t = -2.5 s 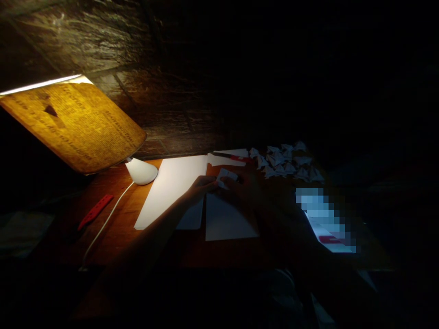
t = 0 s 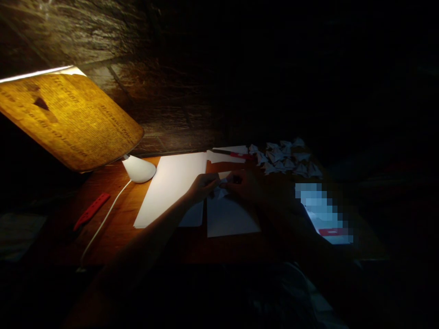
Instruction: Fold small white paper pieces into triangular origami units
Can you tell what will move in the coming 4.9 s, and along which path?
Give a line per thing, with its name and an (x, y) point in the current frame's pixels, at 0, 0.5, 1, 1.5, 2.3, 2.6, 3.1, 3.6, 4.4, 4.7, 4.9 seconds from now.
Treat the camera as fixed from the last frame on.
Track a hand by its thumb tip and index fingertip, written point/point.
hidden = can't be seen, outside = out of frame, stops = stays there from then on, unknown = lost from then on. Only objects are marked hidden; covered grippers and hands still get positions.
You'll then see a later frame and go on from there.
left hand: (224, 180)/(215, 189) (225, 186)/(219, 188) (225, 190)/(218, 190) (226, 187)/(221, 186) (226, 188)/(216, 188) (227, 187)/(214, 189) (227, 187)/(217, 188) (227, 192)/(220, 188) (224, 183)/(221, 182) stops
right hand: (218, 184)/(229, 186) (220, 182)/(227, 184) (220, 182)/(226, 185) (222, 177)/(227, 183) (219, 181)/(224, 185) (220, 181)/(225, 185) (221, 178)/(227, 185) stops

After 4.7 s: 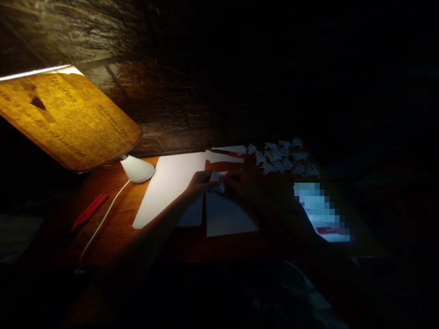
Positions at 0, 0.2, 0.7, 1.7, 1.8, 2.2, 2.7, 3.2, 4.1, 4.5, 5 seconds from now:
left hand: (223, 184)/(219, 182) (222, 183)/(219, 181) (217, 180)/(214, 182) (222, 185)/(217, 186) (223, 187)/(218, 187) (225, 189)/(218, 189) (224, 183)/(220, 183) (218, 174)/(214, 178) (220, 178)/(218, 174) (224, 183)/(220, 179) (224, 183)/(221, 179)

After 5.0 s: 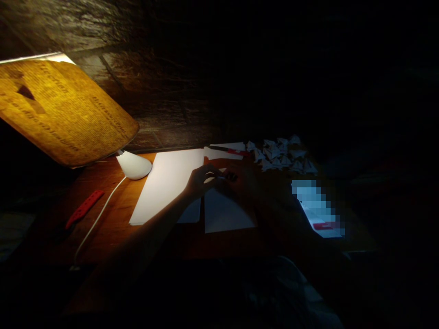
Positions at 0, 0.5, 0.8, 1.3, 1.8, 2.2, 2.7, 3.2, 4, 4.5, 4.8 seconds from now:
left hand: (222, 179)/(219, 176) (218, 176)/(217, 178) (219, 171)/(216, 174) (220, 174)/(215, 169) (219, 172)/(213, 169) (218, 181)/(219, 176) (219, 184)/(225, 185) (216, 187)/(224, 188) stops
right hand: (219, 179)/(222, 180) (218, 179)/(218, 180) (217, 175)/(220, 178) (222, 168)/(225, 168) (222, 173)/(224, 167) (225, 179)/(224, 176) (227, 180)/(228, 177) (226, 182)/(226, 181) (232, 182)/(225, 183) (231, 184)/(226, 185) (226, 186)/(225, 183)

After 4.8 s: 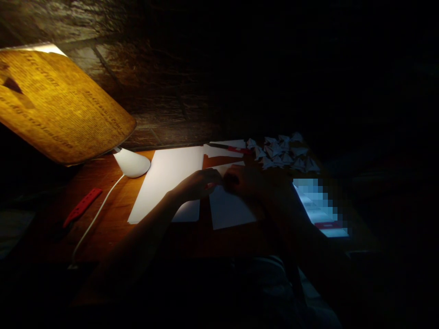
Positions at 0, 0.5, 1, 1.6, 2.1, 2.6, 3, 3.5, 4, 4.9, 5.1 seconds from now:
right hand: (226, 184)/(225, 181) (228, 182)/(225, 183) (229, 183)/(226, 184) (230, 185)/(228, 186) (236, 181)/(228, 185) (237, 186)/(234, 188) (239, 184)/(234, 186) (237, 184)/(234, 189) (231, 183)/(231, 187) (228, 181)/(233, 187) (228, 184)/(232, 190)

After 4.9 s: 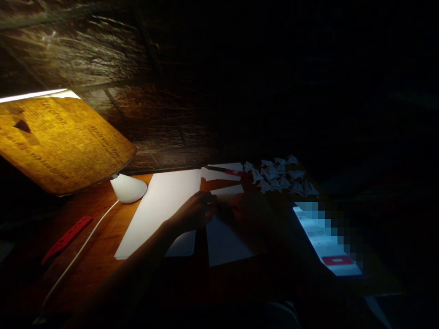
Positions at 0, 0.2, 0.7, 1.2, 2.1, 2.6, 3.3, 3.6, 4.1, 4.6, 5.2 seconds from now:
left hand: (212, 212)/(213, 214) (212, 212)/(213, 215) (211, 212)/(215, 214) (211, 212)/(214, 215) (209, 210)/(221, 215) (211, 211)/(221, 216) stops
right hand: (225, 207)/(230, 213) (225, 211)/(230, 216) (230, 211)/(231, 216) (230, 211)/(232, 218) (230, 205)/(223, 206) (226, 208)/(224, 204) (228, 203)/(227, 205) stops

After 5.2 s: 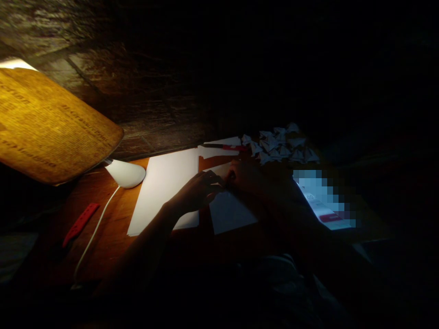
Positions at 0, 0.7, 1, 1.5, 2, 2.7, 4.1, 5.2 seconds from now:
left hand: (215, 191)/(225, 192) (215, 192)/(225, 193) (216, 192)/(224, 192) (216, 192)/(225, 193) (217, 192)/(225, 192) (215, 193)/(226, 193) (220, 197)/(230, 194) (225, 200)/(230, 195)

